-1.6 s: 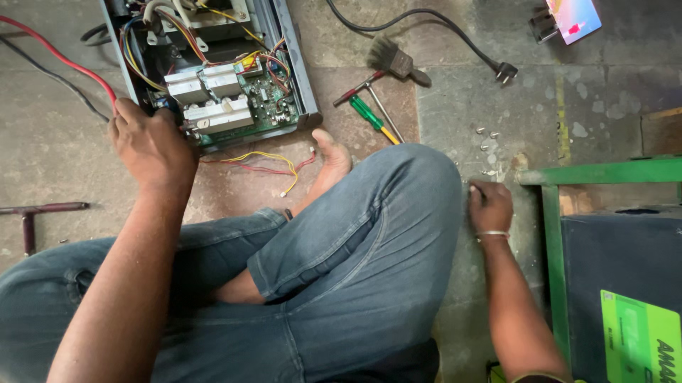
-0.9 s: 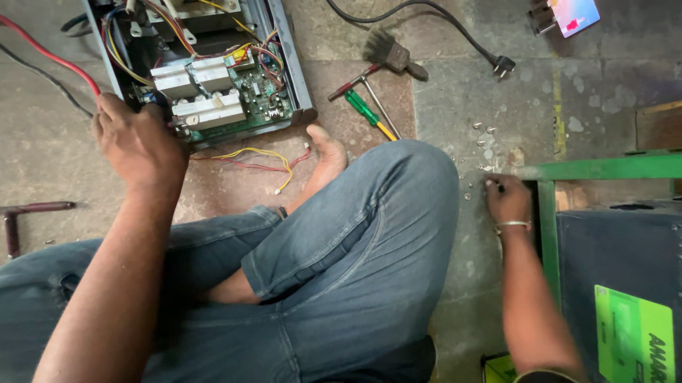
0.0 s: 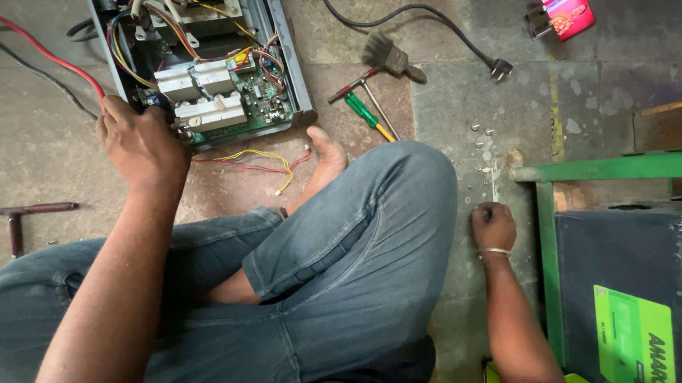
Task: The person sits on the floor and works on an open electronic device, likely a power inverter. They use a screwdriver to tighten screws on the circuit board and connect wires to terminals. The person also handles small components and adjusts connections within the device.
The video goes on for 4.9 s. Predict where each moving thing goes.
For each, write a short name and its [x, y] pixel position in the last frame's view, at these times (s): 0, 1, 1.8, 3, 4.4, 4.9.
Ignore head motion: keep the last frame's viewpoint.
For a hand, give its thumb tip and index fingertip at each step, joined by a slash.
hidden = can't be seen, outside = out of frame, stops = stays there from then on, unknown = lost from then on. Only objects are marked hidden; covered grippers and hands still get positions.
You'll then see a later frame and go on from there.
left hand: [164, 134]/[160, 127] [163, 131]/[159, 124] [160, 133]/[158, 125] [147, 119]/[149, 119] [170, 83]/[168, 85] [164, 86]/[162, 88]
right hand: [478, 208]/[483, 207] [450, 199]/[451, 188] [477, 210]/[471, 200] [474, 196]/[471, 191] unknown

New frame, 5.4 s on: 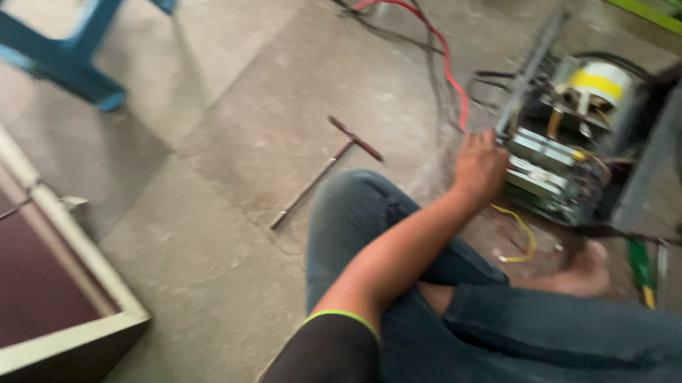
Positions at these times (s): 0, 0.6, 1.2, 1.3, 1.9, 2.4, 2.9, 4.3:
T-handle socket wrench with dark red grip: [334, 160] [334, 160] [340, 162] [332, 153] [339, 135] stops
small metal screw: hidden hidden [605, 261] [609, 266] [652, 258] hidden hidden hidden
left hand: [507, 162]/[498, 162] [386, 140]/[383, 119] [300, 191]/[294, 188] [297, 186]/[290, 184] [362, 146]/[356, 137] [526, 196]/[505, 146] [520, 203]/[504, 176] [512, 184]/[495, 166]
right hand: [667, 283]/[668, 278] [613, 273]/[611, 260] [606, 262]/[606, 248] [610, 267]/[611, 255] [655, 266]/[659, 250] outside outside [505, 194]/[504, 193]

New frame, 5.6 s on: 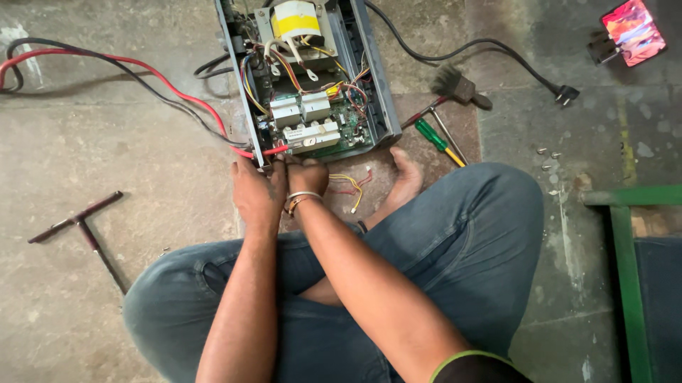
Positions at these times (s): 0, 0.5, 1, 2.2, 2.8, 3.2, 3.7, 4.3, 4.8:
thin yellow and red wires with white connectors: [350, 185] [350, 185] [350, 185] [350, 185] [350, 185] [353, 165] [365, 177] [359, 168] [359, 168]
left hand: [279, 160]/[252, 156] [278, 161]/[252, 156] [278, 161]/[250, 153] [279, 166]/[254, 155] [276, 165]/[253, 156] [278, 163]/[255, 157] [278, 163]/[258, 156] [286, 169]/[257, 164] [300, 186]/[295, 182]
right hand: [283, 156]/[292, 171] [282, 154]/[287, 161] [281, 156]/[284, 160] [287, 157]/[297, 172] [296, 174]/[295, 166] [295, 175]/[293, 166] [311, 172]/[309, 168] [305, 177]/[309, 178] [311, 174]/[311, 178]

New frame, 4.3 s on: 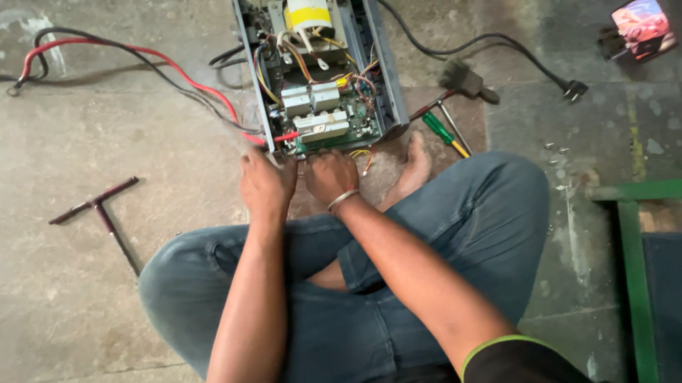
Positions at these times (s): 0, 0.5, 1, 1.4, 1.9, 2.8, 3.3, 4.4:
thin yellow and red wires with white connectors: [362, 157] [364, 158] [366, 157] [365, 158] [363, 159] [362, 173] stops
left hand: [291, 156]/[262, 151] [305, 174]/[300, 171] [302, 172]/[297, 165] [301, 174]/[297, 172] [296, 178]/[294, 158] [296, 178]/[295, 152] [252, 152]/[245, 144] [254, 133]/[260, 146]
right hand: [309, 165]/[313, 167] [315, 164]/[315, 167] [311, 163]/[314, 167] [310, 164]/[313, 167] [296, 168]/[309, 165] [302, 158]/[308, 156] [304, 150]/[305, 154] [291, 146]/[295, 161]

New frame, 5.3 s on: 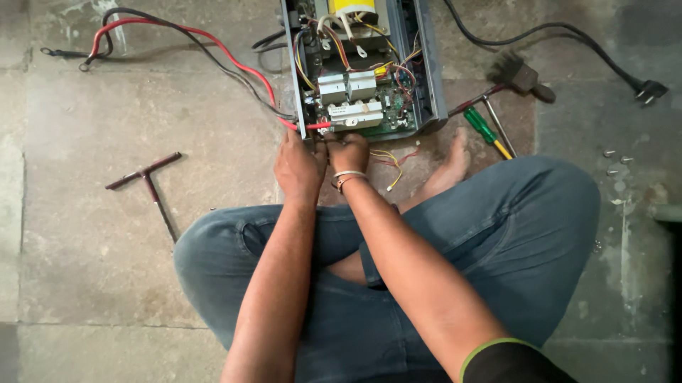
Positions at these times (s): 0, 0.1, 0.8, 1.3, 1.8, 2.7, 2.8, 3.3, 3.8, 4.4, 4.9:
small metal nut: hidden hidden hidden hidden [624, 200] [639, 180] [656, 149] hidden hidden hidden hidden
left hand: [319, 142]/[298, 128] [318, 141]/[300, 130] [319, 142]/[304, 133] [323, 137]/[305, 134] [323, 136]/[306, 135] [321, 135]/[306, 127] [321, 134]/[308, 132] [305, 138]/[293, 132] [320, 133]/[305, 131] stops
right hand: [327, 136]/[335, 147] [327, 135]/[335, 147] [329, 139]/[336, 151] [349, 135]/[353, 125] [622, 203]/[626, 194] [641, 184]/[646, 180] [656, 151]/[658, 145] [356, 174]/[357, 172] [335, 143]/[339, 138] [331, 139]/[335, 136] [336, 136]/[342, 138]

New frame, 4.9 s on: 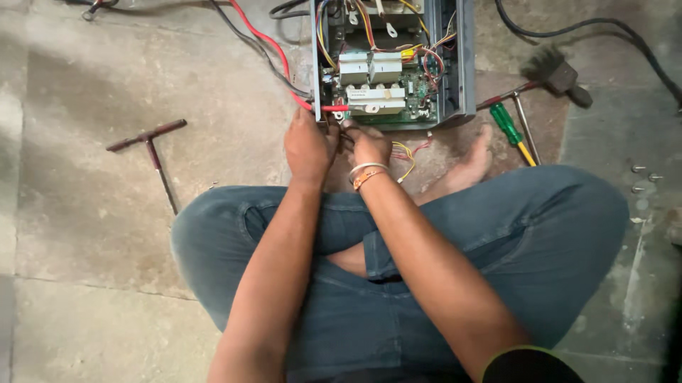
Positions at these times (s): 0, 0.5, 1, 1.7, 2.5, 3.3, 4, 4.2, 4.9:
left hand: [331, 121]/[316, 113] [332, 122]/[317, 111] [332, 120]/[311, 105] [336, 116]/[303, 96] [337, 116]/[305, 93] [335, 118]/[306, 93] [333, 118]/[304, 95] [335, 120]/[311, 104] [344, 149]/[337, 137]

